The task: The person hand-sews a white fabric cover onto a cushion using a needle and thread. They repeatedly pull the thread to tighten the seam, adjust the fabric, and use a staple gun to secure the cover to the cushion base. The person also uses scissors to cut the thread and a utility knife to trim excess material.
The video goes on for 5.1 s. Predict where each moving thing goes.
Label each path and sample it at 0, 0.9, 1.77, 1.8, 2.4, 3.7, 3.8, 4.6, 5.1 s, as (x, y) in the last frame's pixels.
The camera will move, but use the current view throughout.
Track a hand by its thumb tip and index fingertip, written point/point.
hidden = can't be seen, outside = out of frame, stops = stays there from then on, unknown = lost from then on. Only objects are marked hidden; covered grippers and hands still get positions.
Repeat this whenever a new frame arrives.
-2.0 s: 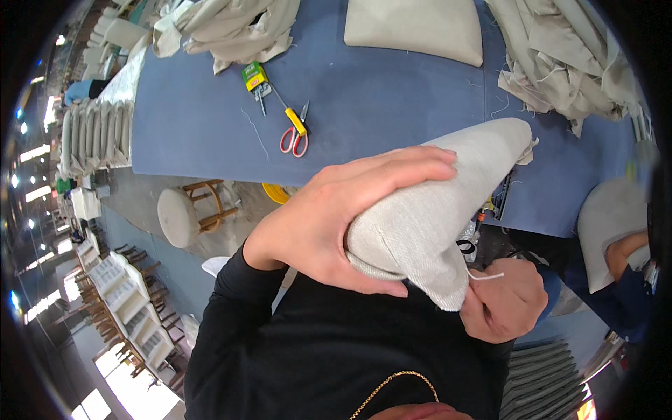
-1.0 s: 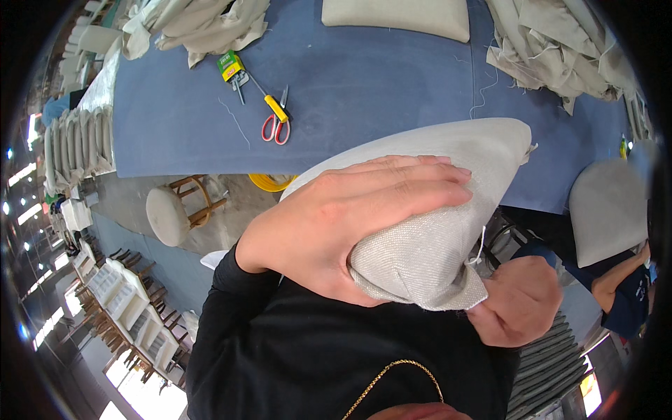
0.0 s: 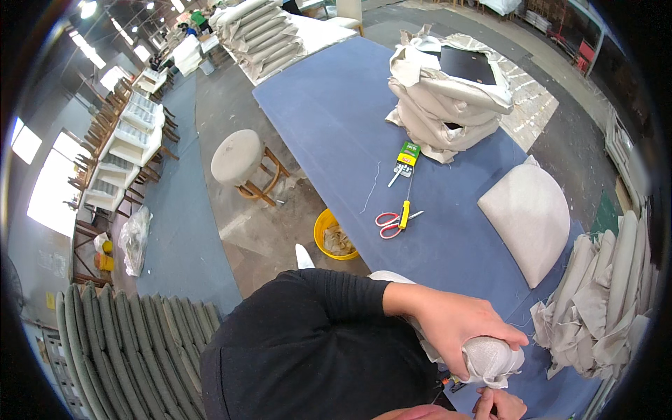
off-white seat cushion with loose cover corners: (462, 341) (492, 340) (489, 354) (489, 355) (487, 355) (489, 363) stops
thin dark metal hand tool: hidden (510, 357) hidden hidden hidden hidden hidden (526, 381) (522, 392)
left hand: (456, 378)/(525, 342) (477, 359)/(507, 352) (444, 375)/(503, 361) (444, 376)/(503, 362) (442, 391)/(494, 380) (440, 393)/(493, 374) (442, 395)/(491, 375) (469, 386)/(502, 384) (470, 395)/(518, 393)
right hand: (486, 390)/(482, 396) (506, 368)/(488, 375) (448, 410)/(451, 410) (447, 411)/(451, 410) outside outside outside (512, 391)/(512, 375) (506, 400)/(510, 379)

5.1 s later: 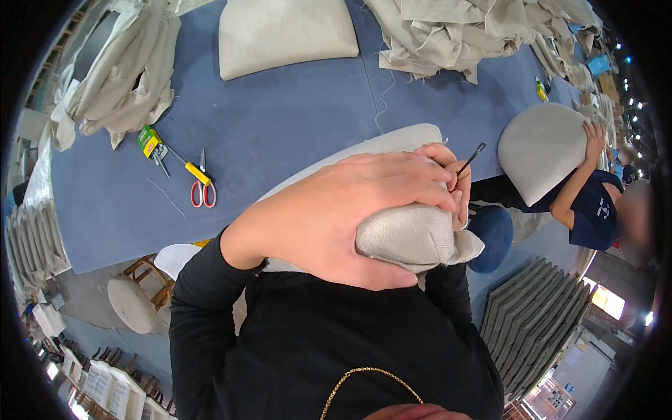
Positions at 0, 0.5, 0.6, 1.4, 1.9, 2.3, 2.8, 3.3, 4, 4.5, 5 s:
off-white seat cushion with loose cover corners: (383, 205) (360, 209) (353, 208) (341, 197) (347, 198) (318, 226) (289, 215) (289, 147) (290, 144) (297, 142) (289, 147)
thin dark metal hand tool: (468, 163) (455, 163) (449, 163) (451, 163) (472, 142) (429, 132) (397, 127) (381, 125) (364, 132) (370, 129) (330, 143)
left hand: (396, 278)/(457, 208) (376, 271)/(415, 170) (360, 262)/(400, 168) (346, 264)/(353, 154) (351, 228)/(338, 165) (274, 252)/(253, 190) (197, 218)/(182, 194) (236, 219)/(231, 206) (266, 233)/(248, 209) (245, 234)/(234, 223) (245, 236)/(228, 217)
right hand: (460, 195)/(436, 164) (440, 197)/(428, 181) (431, 195)/(422, 179) (422, 192)/(424, 178) (448, 169)/(443, 159) (428, 180)/(436, 157) (386, 171)/(376, 184) (369, 137)/(380, 120) (363, 145)/(363, 127) (364, 142)/(367, 133) (334, 175)/(340, 151)

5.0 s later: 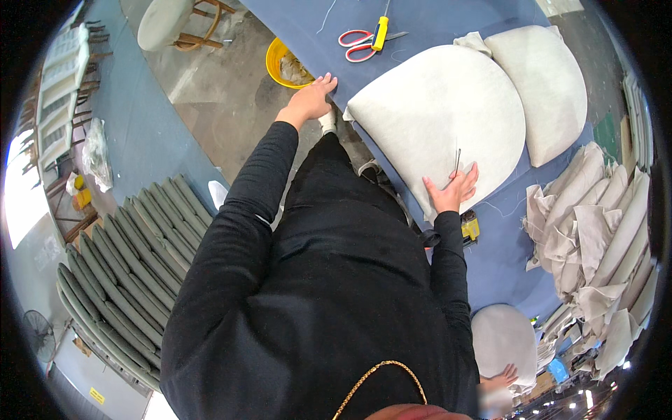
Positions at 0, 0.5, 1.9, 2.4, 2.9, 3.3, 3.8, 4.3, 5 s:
off-white seat cushion with loose cover corners: (439, 124) (444, 126) (447, 124) (443, 126) (445, 126) (444, 124) (479, 166) (531, 254) (496, 306)
thin dark metal hand tool: (457, 165) (466, 171) (464, 224) (452, 236) (456, 241) (454, 234) (473, 264) (487, 278) (524, 317)
left hand: (324, 105)/(336, 79) (317, 103)/(326, 89) (360, 97)/(358, 86) (354, 64)/(376, 60) (356, 86)/(368, 92) (352, 85)/(364, 89) (456, 126)/(504, 140) (493, 233)/(555, 223) (464, 327)/(501, 343)
right hand: (426, 178)/(452, 177) (433, 180)/(460, 181) (441, 209)/(458, 222) (443, 214)/(457, 235) (443, 217)/(453, 237) (441, 214)/(448, 229) (482, 255)/(479, 246) (556, 279)/(549, 290) (521, 303)/(519, 298)

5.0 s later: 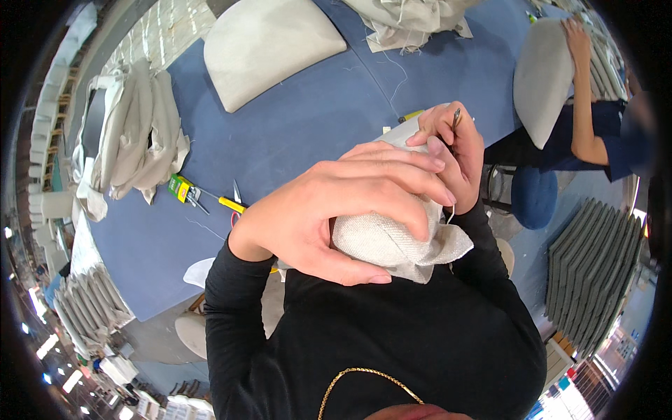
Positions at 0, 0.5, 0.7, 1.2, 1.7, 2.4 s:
thin dark metal hand tool: (456, 121) (462, 132) (463, 132) (484, 167) (499, 186) (504, 172)
left hand: (381, 278)/(413, 237) (378, 285)/(398, 241) (378, 286)/(399, 244) (377, 269)/(416, 212) (399, 267)/(445, 225) (383, 275)/(440, 171)
right hand: (429, 137)/(430, 132) (435, 144)/(434, 140) (435, 143)/(435, 141) (427, 263)/(455, 169) (432, 281)/(455, 172) (429, 261)/(463, 161)

